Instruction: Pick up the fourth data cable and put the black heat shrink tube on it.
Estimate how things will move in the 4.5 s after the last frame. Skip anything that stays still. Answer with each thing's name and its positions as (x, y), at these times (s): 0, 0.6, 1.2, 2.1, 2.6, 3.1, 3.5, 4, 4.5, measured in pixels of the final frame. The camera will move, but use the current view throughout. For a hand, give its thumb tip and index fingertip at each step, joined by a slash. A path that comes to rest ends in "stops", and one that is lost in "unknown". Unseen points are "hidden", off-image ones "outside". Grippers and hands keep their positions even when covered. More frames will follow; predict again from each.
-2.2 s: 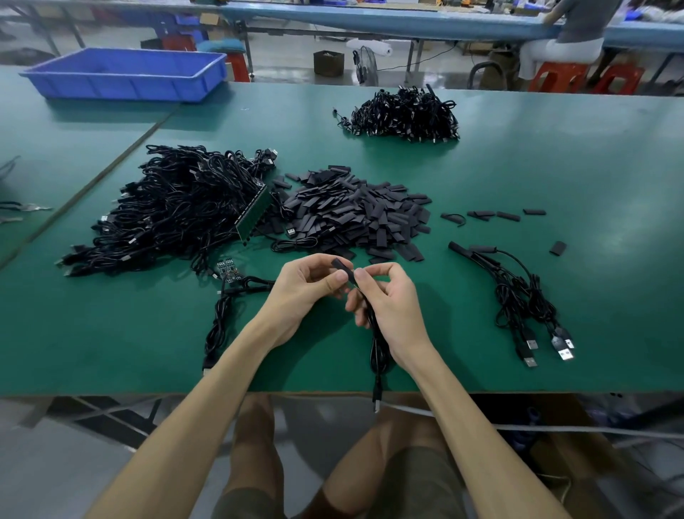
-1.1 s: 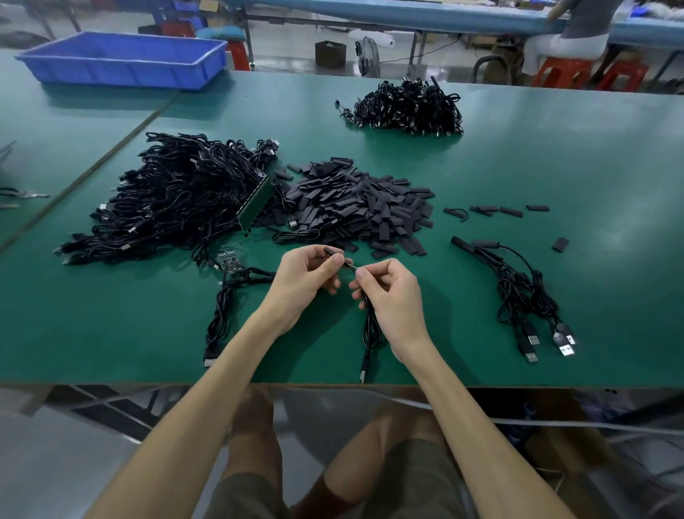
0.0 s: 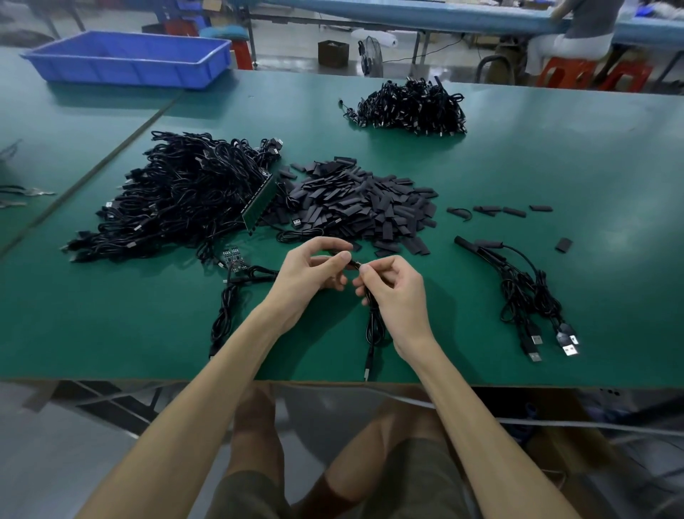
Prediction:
black heat shrink tube: (347, 262) (343, 262) (339, 269) (345, 274) (347, 270) (346, 270) (345, 270) (339, 274) (335, 275)
left hand: (348, 256)/(349, 253) (340, 255)/(344, 260) (341, 277)/(348, 263) (337, 280)/(347, 266) (341, 276)/(344, 263) (340, 276)/(345, 266) (339, 277)/(344, 266) (329, 276)/(340, 271) (333, 283)/(341, 278)
right hand: (364, 268)/(366, 272) (361, 270)/(362, 269) (365, 273)/(360, 268) (356, 276)/(354, 274) (364, 270)/(360, 269) (358, 273)/(355, 269) (357, 275)/(354, 271) (351, 279)/(349, 273) (350, 282)/(346, 274)

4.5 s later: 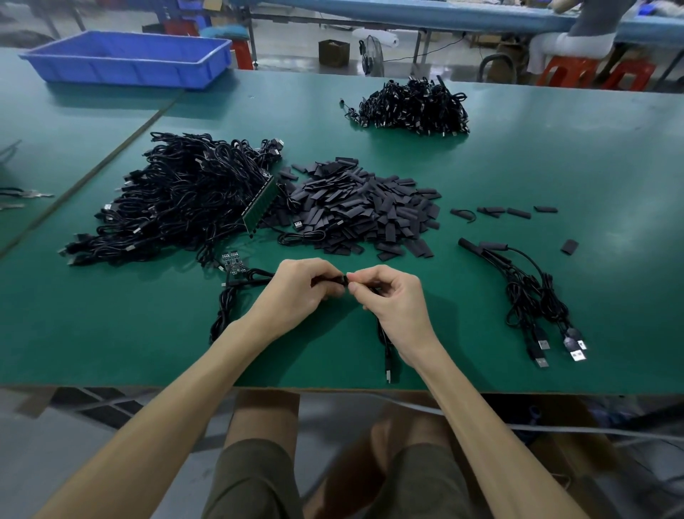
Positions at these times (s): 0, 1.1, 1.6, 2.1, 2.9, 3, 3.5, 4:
left hand: (334, 288)/(343, 283) (337, 281)/(349, 276) (337, 282)/(347, 277) (337, 284)/(344, 277) (340, 284)/(346, 276) (342, 281)/(346, 272) (340, 282)/(341, 261) (333, 279)/(343, 269)
right hand: (351, 287)/(347, 280) (354, 282)/(358, 278) (351, 285)/(358, 281) (349, 285)/(355, 283) (349, 284)/(354, 282) (352, 283)/(357, 281) (359, 281)/(365, 276) (366, 277)/(371, 272)

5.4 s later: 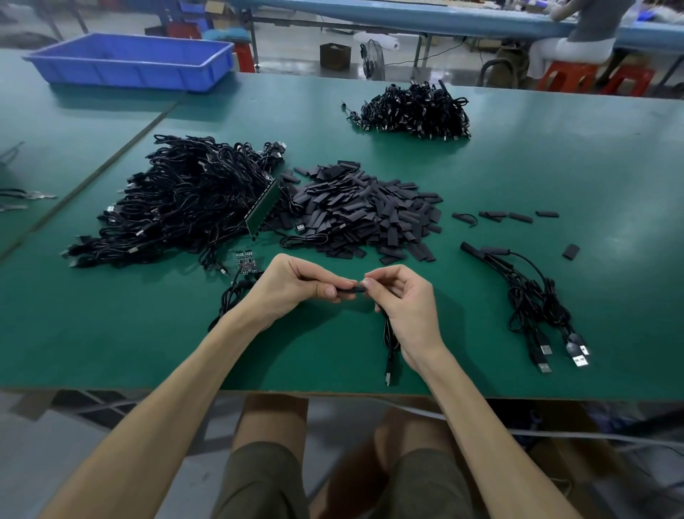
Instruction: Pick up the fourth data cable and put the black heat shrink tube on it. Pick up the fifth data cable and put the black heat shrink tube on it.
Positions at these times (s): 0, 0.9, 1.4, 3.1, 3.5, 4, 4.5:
bundled black USB cable: (390, 336) (397, 320) (402, 301) (542, 322) stops
black heat shrink tube: (353, 289) (381, 264) (372, 248) (509, 279) stops
bundled black USB cable with circuit board: (250, 280) (250, 280) (250, 280) (250, 280) (276, 283) (339, 315) (370, 328)
bundled black USB cable with circuit board: (230, 302) (230, 302) (230, 302) (230, 302) (222, 325) (278, 311) (307, 310)
left hand: (339, 294)/(347, 282) (395, 287)/(391, 293) (395, 259)/(393, 273) (419, 242)/(443, 238) (242, 259)/(229, 265) (328, 268)/(331, 251) (353, 272)/(351, 267)
right hand: (364, 283)/(368, 279) (393, 270)/(394, 264) (419, 260)/(398, 255) (378, 279)/(378, 271) (375, 280)/(371, 271) (361, 279)/(362, 270) (360, 281)/(362, 285)

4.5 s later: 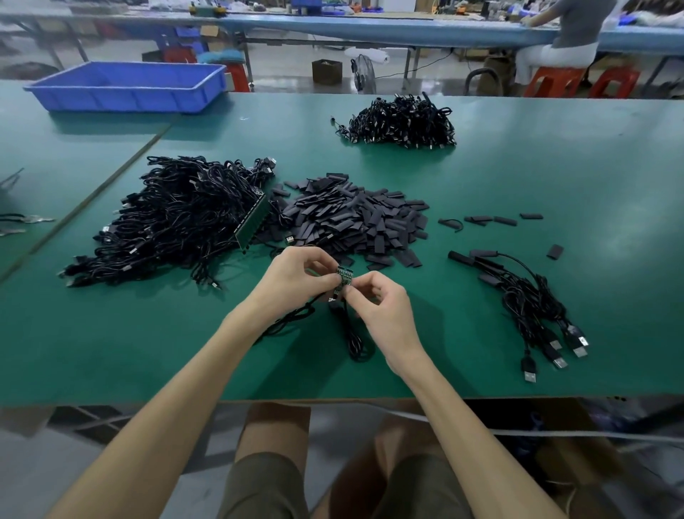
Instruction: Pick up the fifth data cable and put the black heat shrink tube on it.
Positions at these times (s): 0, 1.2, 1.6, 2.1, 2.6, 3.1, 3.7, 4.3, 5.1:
bundled black USB cable with circuit board: (352, 332) (351, 334) (362, 321) (370, 319) (371, 320) (371, 323) (364, 331) stops
bundled black USB cable with circuit board: (291, 317) hidden (227, 356) (243, 310) stops
black heat shrink tube: hidden hidden hidden (344, 255) (341, 286) (341, 291) (334, 293) (327, 283) (328, 286)
left hand: (338, 279)/(337, 274) (340, 284)/(337, 284) (252, 266)/(256, 261) (334, 279)/(353, 260) (345, 291)/(345, 279) (332, 289)/(330, 285) (344, 301)/(344, 291) (317, 288)/(326, 284) (322, 291)/(330, 284)
right hand: (345, 288)/(347, 291) (351, 291)/(362, 304) (368, 276)/(363, 279) (369, 274)/(358, 276) (358, 277)/(364, 273) (355, 278)/(363, 274) (347, 284)/(357, 283) (344, 289)/(350, 281) (342, 291)/(350, 284)

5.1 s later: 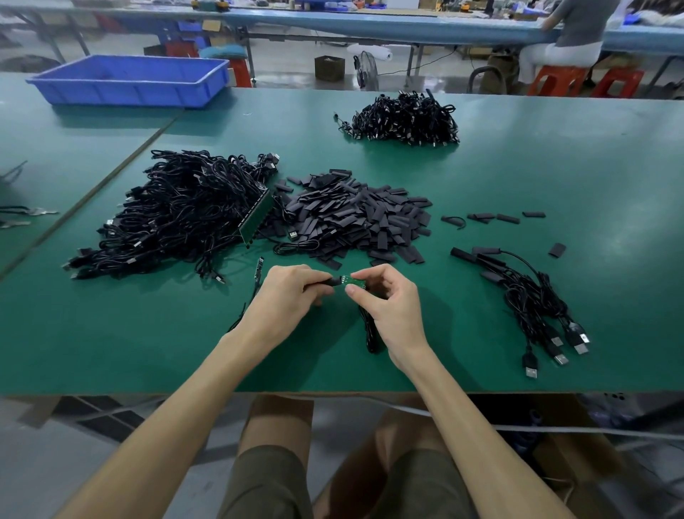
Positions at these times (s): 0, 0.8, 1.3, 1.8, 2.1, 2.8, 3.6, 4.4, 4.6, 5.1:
bundled black USB cable with circuit board: (372, 327) (372, 334) (367, 332) (365, 330) (360, 327) (363, 333) (358, 327) (362, 335) stops
black heat shrink tube: (331, 281) (328, 288) (328, 286) (333, 286) (325, 286) (333, 295) (325, 293) (327, 304) stops
left hand: (326, 286)/(334, 280) (319, 289)/(330, 284) (325, 289)/(329, 284) (319, 285)/(333, 284) (307, 286)/(324, 286) (329, 298)/(333, 297) (312, 289)/(320, 294) (323, 306)/(325, 305) (323, 306)/(325, 306) (323, 302)/(323, 300)
right hand: (346, 286)/(353, 280) (339, 297)/(345, 290) (337, 299)/(344, 292) (336, 293)/(343, 284) (341, 290)/(340, 289) (341, 299)/(341, 295) (335, 305)/(336, 288) (331, 314)/(338, 309) (331, 315)/(336, 311) (329, 309)/(332, 306)

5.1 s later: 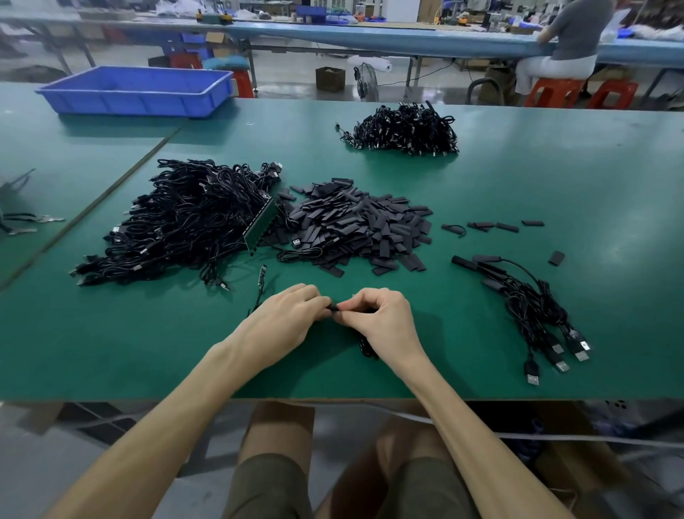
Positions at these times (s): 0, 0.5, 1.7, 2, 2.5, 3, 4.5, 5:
bundled black USB cable with circuit board: (366, 342) (366, 344) (364, 339) (350, 333) (340, 324) (359, 312) (484, 295) (506, 320)
black heat shrink tube: (331, 308) (330, 310) (331, 305) (330, 285) (336, 281) (360, 269) (461, 254) hidden
left hand: (326, 309)/(326, 307) (322, 311)/(327, 308) (330, 306)/(334, 299) (331, 285)/(336, 288) (326, 267)/(340, 276) (334, 271)/(340, 270) (482, 274)/(476, 285) (504, 310)/(493, 321)
right hand: (333, 316)/(336, 312) (333, 319)/(334, 312) (335, 315)/(340, 310) (335, 305)/(345, 300) (337, 296)/(341, 289) (355, 287)/(348, 289) unknown

